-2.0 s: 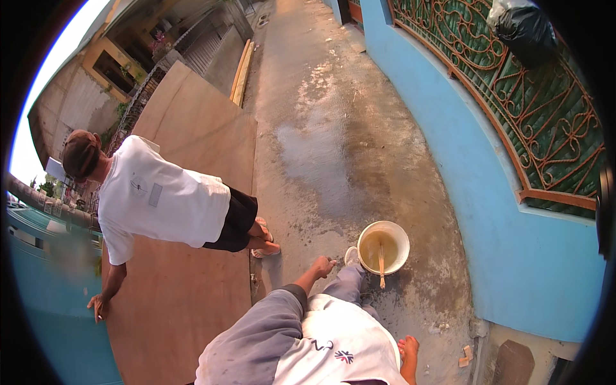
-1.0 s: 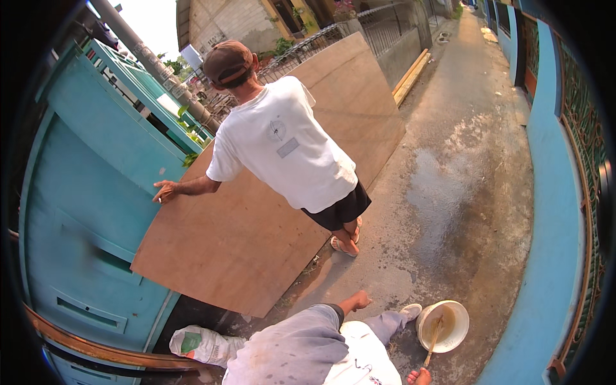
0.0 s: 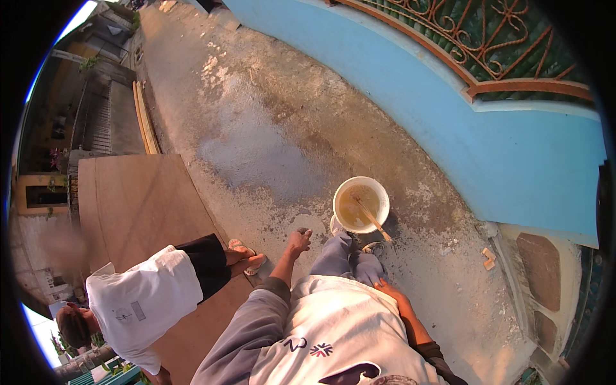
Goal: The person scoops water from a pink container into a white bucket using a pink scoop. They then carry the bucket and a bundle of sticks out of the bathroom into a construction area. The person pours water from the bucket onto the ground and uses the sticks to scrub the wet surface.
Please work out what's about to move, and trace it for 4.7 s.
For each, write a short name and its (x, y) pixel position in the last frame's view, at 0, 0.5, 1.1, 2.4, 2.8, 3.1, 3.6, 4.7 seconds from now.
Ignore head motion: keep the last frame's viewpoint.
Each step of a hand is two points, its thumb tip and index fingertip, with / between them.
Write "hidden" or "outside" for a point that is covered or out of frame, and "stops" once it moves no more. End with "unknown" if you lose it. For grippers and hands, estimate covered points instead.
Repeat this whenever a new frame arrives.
left hand: (312, 233)/(309, 233) (321, 239)/(318, 239) (328, 218)/(324, 218) (515, 332)/(507, 330) unknown
right hand: (377, 284)/(382, 281) (385, 285)/(386, 286) (389, 281)/(389, 280) (398, 312)/(395, 314) (389, 321)/(387, 320) (377, 318)/(374, 317) (389, 302)/(390, 302) (377, 301)/(373, 302)

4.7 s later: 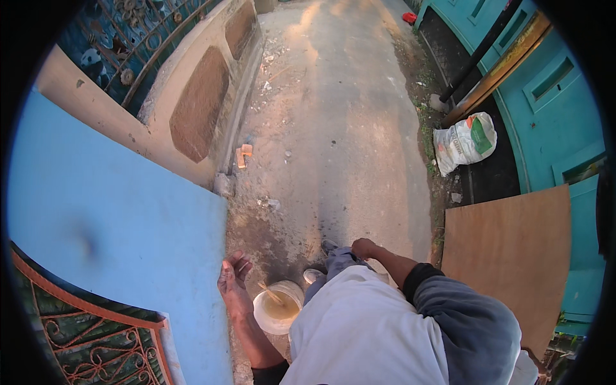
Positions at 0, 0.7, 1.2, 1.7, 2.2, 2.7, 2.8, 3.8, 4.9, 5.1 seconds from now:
left hand: (229, 272)/(242, 264) (283, 311)/(285, 311) (310, 266)/(306, 272) (372, 194)/(353, 193) (391, 131)/(375, 135) (403, 114)/(390, 119) (406, 111)/(393, 115) (426, 99)/(417, 95) (423, 88)/(414, 85) (424, 88)/(415, 85)
right hand: (359, 256)/(363, 256) (356, 253)/(358, 253) (388, 243)/(388, 243) (409, 221)/(407, 223) (429, 160)/(426, 161) (446, 113)/(445, 116) (448, 107)/(446, 110) (437, 129)/(437, 131) (439, 137)/(440, 140) (440, 138)/(441, 141)

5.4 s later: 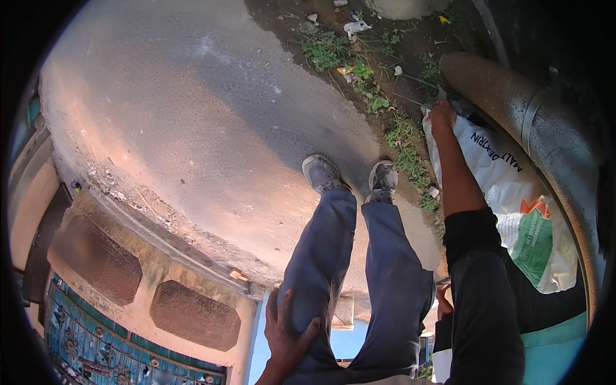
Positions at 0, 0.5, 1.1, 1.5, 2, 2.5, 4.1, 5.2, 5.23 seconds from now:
bent metal wire loop (rebar stirrup): (418, 90) (366, 170) hidden hidden hidden hidden hidden (28, 163) (30, 163)
left hand: (317, 321)/(290, 292) (347, 321)/(325, 297) (289, 325)/(287, 314) (237, 302)/(242, 294) (170, 283)/(178, 275) (130, 246)/(134, 239) (57, 205)/(60, 201) (48, 200)/(55, 197) (47, 200)/(54, 196)
right hand: (432, 104)/(438, 101) (391, 166)/(397, 167) (458, 243)/(462, 239) (468, 202)/(467, 197) (206, 2)/outside unknown

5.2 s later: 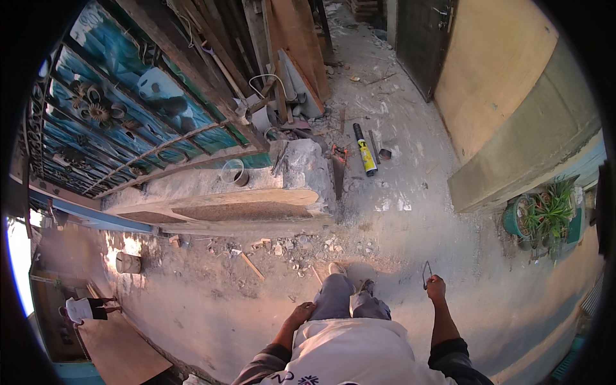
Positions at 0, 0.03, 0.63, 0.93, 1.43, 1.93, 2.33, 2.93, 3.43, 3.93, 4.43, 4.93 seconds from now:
bent metal wire loop (rebar stirrup): (427, 274) (425, 271) (422, 254) (420, 246) (415, 199) (415, 199) (388, 193) (349, 169) hidden hidden hidden hidden
left hand: (312, 309)/(308, 302) (316, 306)/(312, 300) (307, 246)/(307, 246) (316, 277)/(312, 264) (316, 197)/(313, 195) (299, 187)/(288, 180) stops
right hand: (423, 279)/(424, 282) (427, 276)/(428, 279) (418, 287)/(420, 285) (423, 252)/(424, 253) (418, 199)/(419, 202) (413, 199)/(416, 201) (387, 192)/(390, 193) (351, 171)/(353, 172) (348, 57)/(347, 59) (342, 183)/(340, 183) (391, 192)/(393, 192) (388, 212)/(387, 211)

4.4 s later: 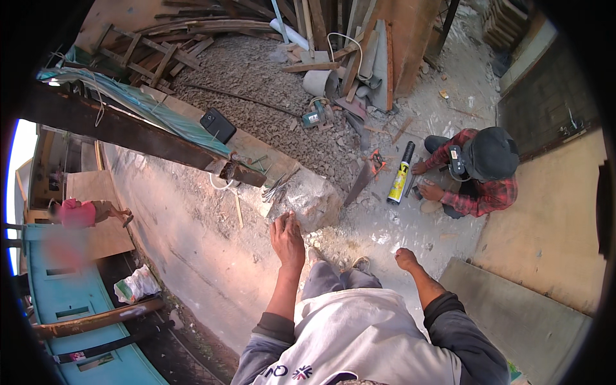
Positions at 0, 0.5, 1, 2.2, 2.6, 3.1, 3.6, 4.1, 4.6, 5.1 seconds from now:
left hand: (297, 224)/(293, 213) (296, 223)/(292, 213) (297, 226)/(292, 212) (280, 322)/(281, 320) (275, 327)/(279, 329) (281, 305)/(285, 311) (298, 316)/(302, 318) (302, 317)/(309, 319) (281, 312)/(282, 311) (290, 336)/(294, 333)
right hand: (395, 256)/(397, 256) (377, 272)/(377, 269) (385, 277)/(387, 275) (329, 314)/(336, 309) (321, 313)/(324, 306) (364, 184)/(365, 179) (323, 149)/(329, 143) (388, 168)/(395, 169) (306, 254)/(311, 248) (274, 277)/(276, 269)

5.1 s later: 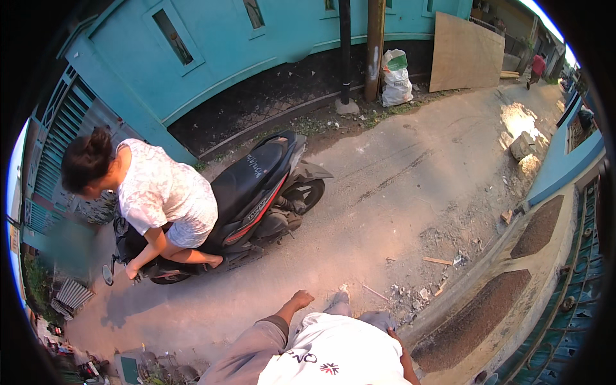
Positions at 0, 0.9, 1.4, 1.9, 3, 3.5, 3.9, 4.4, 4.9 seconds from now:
left hand: (313, 300)/(312, 301) (351, 240)/(348, 241) (349, 219)/(346, 222) (378, 123)/(376, 126) (439, 137)/(437, 139) (423, 141)/(419, 143) (457, 113)/(455, 115) (471, 108)/(468, 110) (483, 109)/(481, 111)
right hand: (392, 345)/(394, 340) (435, 285)/(433, 288) (444, 234)/(441, 237) (434, 214)/(431, 219) (465, 222)/(463, 224) (484, 193)/(482, 195) (489, 179)/(487, 181) (500, 161)/(499, 163) (524, 141)/(524, 142)

